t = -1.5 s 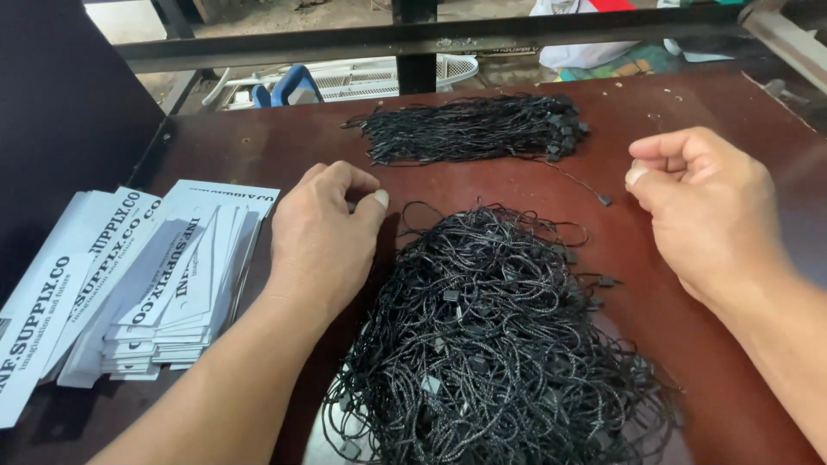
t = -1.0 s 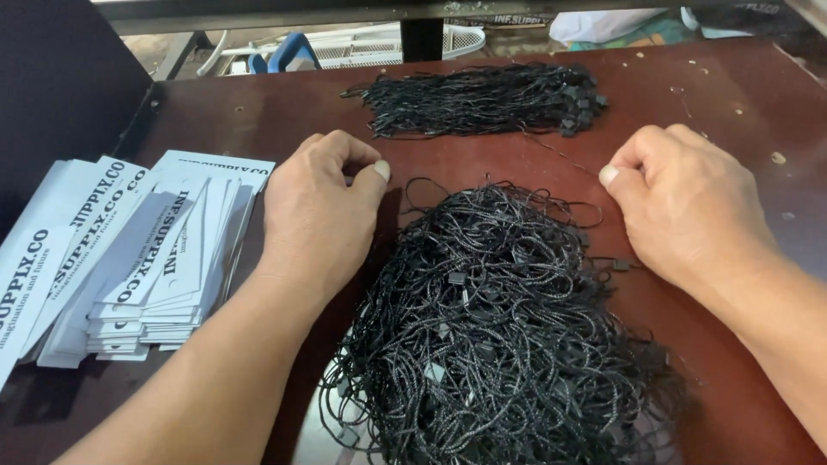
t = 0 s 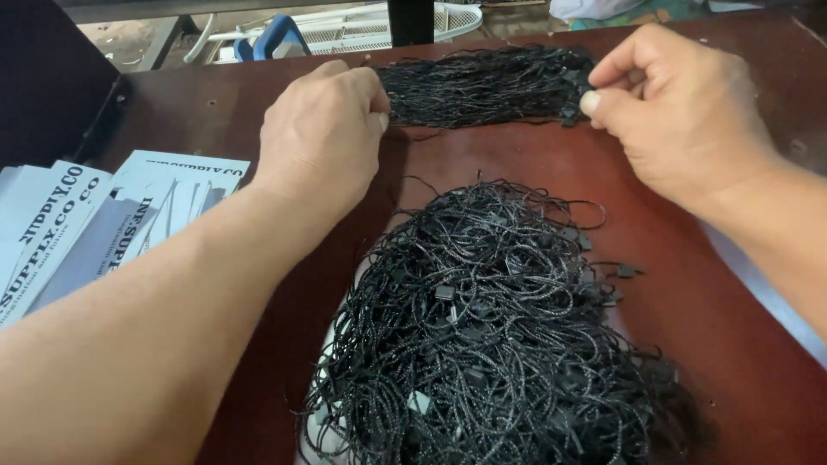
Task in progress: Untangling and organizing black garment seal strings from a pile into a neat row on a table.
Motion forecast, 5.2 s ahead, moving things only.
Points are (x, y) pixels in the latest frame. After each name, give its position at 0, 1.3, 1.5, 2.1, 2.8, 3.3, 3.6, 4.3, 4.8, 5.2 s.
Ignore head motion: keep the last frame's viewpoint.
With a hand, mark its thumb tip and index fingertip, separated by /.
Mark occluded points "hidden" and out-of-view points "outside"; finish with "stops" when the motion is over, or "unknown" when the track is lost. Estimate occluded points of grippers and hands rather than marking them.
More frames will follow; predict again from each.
black seal string: hidden hidden hidden (561, 215) (558, 199) (562, 98) (479, 141) (485, 142) (488, 124) (485, 113)
left hand: (370, 114)/(376, 118) (377, 161)/(385, 176) (377, 163)/(386, 178) (380, 163)/(388, 176) (541, 174)/(511, 98) (442, 145)/(446, 179) (368, 141)/(369, 164) (382, 146)/(403, 142) (363, 124)/(379, 135) (368, 114)/(372, 125)
right hand: (591, 102)/(596, 88) (603, 223)/(555, 218) (580, 227)/(565, 219) (614, 203)/(601, 219) (576, 163)/(577, 153) (711, 28)/(704, 30) (597, 135)/(584, 134) (582, 131)/(555, 129) (608, 111)/(599, 116) (603, 101)/(597, 96)

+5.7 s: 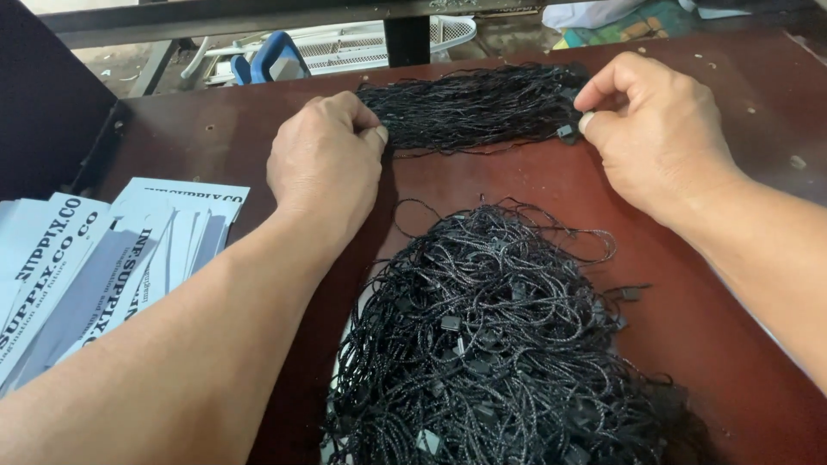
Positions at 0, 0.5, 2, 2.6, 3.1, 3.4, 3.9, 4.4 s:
black seal string: hidden hidden hidden hidden (626, 254) (588, 178) (599, 142) (572, 168)
left hand: (372, 133)/(378, 141) (358, 140)/(349, 133) (367, 191)/(369, 192) (375, 187)/(374, 190) (372, 185)/(374, 186) (621, 217)/(588, 107) (496, 207)/(498, 227) (475, 184)/(484, 171)
right hand: (599, 125)/(581, 115) (643, 105)/(622, 79) (643, 258)/(632, 249) (653, 251)/(637, 241) (666, 228)/(653, 223) (607, 162)/(602, 143) (723, 92)/(711, 82) (671, 146)/(658, 151)

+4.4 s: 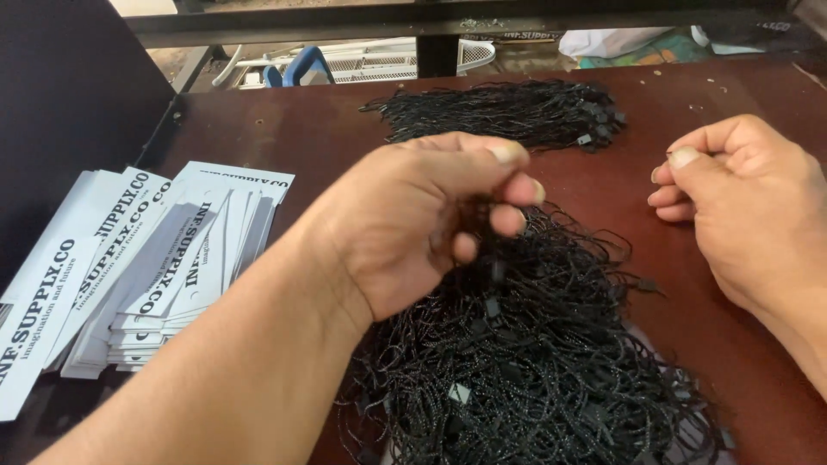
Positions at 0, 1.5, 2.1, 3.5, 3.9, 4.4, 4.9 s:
black seal string: (594, 165) (513, 130) hidden hidden hidden hidden hidden
left hand: (511, 167)/(519, 157) (396, 141)/(408, 148) (381, 151)/(371, 128) (395, 173)/(397, 169) stops
right hand: (685, 153)/(673, 158) (626, 118)/(619, 117) (627, 188)/(617, 192) (634, 260)/(621, 262) (629, 258)/(628, 271) (617, 288)/(626, 285) (660, 229)/(657, 247)

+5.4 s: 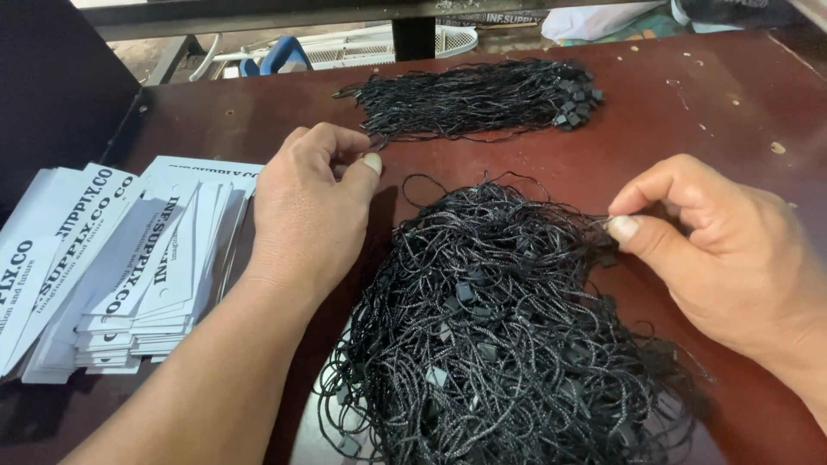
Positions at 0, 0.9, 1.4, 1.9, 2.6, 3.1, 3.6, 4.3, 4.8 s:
black seal string: (594, 223) (599, 220) (581, 219) (636, 89) (656, 36) (500, 119) (491, 110) hidden hidden
left hand: (368, 157)/(372, 156) (369, 156)/(373, 155) (439, 137)/(445, 108) (589, 156)/(590, 191) (498, 108)/(488, 136) (387, 128)/(377, 150) (378, 119)/(372, 118) (418, 201)/(407, 189) (404, 196)/(403, 190)
right hand: (622, 224)/(624, 222) (612, 201)/(639, 221) (609, 212)/(613, 195) (713, 18)/(718, 9) outside (610, 104)/(624, 113) (604, 93)/(605, 98) (597, 245)/(603, 253) (615, 218)/(622, 232)

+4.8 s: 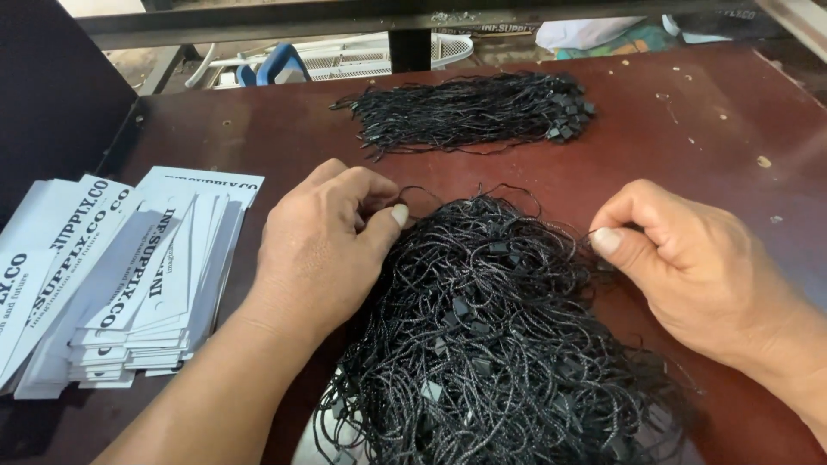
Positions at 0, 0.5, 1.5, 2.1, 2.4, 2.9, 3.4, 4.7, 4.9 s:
black seal string: (581, 240) (587, 235) (587, 226) (592, 235) (594, 233) (591, 237) (593, 236) (602, 139) (578, 155)
left hand: (397, 209)/(396, 203) (397, 207)/(396, 203) (396, 207)/(395, 205) (397, 206)/(396, 204) (396, 208)/(395, 205) (393, 207)/(395, 204) (394, 205)/(396, 204) (569, 177)/(562, 209) (539, 137)/(536, 155)
right hand: (604, 231)/(612, 245) (617, 236)/(587, 222) (612, 227)/(621, 235) (618, 235)/(617, 229) (627, 228)/(605, 222) (619, 224)/(644, 229) (619, 226)/(591, 209) (638, 107)/(640, 80) (625, 153)/(633, 140)

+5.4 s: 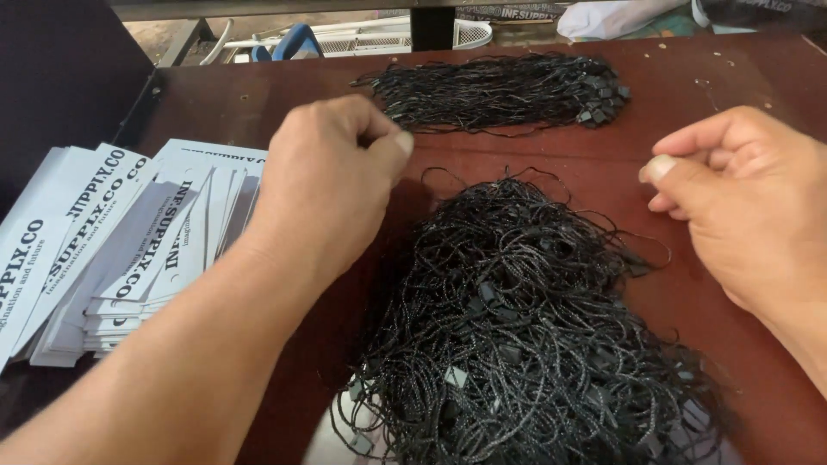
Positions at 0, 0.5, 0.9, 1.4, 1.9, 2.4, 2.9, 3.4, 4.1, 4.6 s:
black seal string: (527, 152) (511, 174) (509, 118) hidden hidden hidden hidden hidden hidden hidden
black seal string: hidden hidden hidden hidden (575, 197) (599, 203) (622, 143) (565, 114) (507, 121) (510, 129)
left hand: (398, 138)/(396, 170) (393, 159)/(396, 174) (403, 118)/(403, 120) (401, 154)/(402, 145) (433, 184)/(439, 187) (434, 171)/(442, 180) (582, 177)/(584, 199) (454, 110)/(465, 127) (393, 122)/(394, 127) (392, 132)/(391, 123)
right hand: (650, 159)/(663, 148) (624, 150)/(623, 159) (616, 103)/(611, 101) (583, 235)/(558, 222) (614, 200)/(619, 212) (612, 176)/(632, 214) (662, 114)/(649, 102) (687, 107)/(685, 96) (619, 111)/(615, 117) (633, 113)/(627, 122)

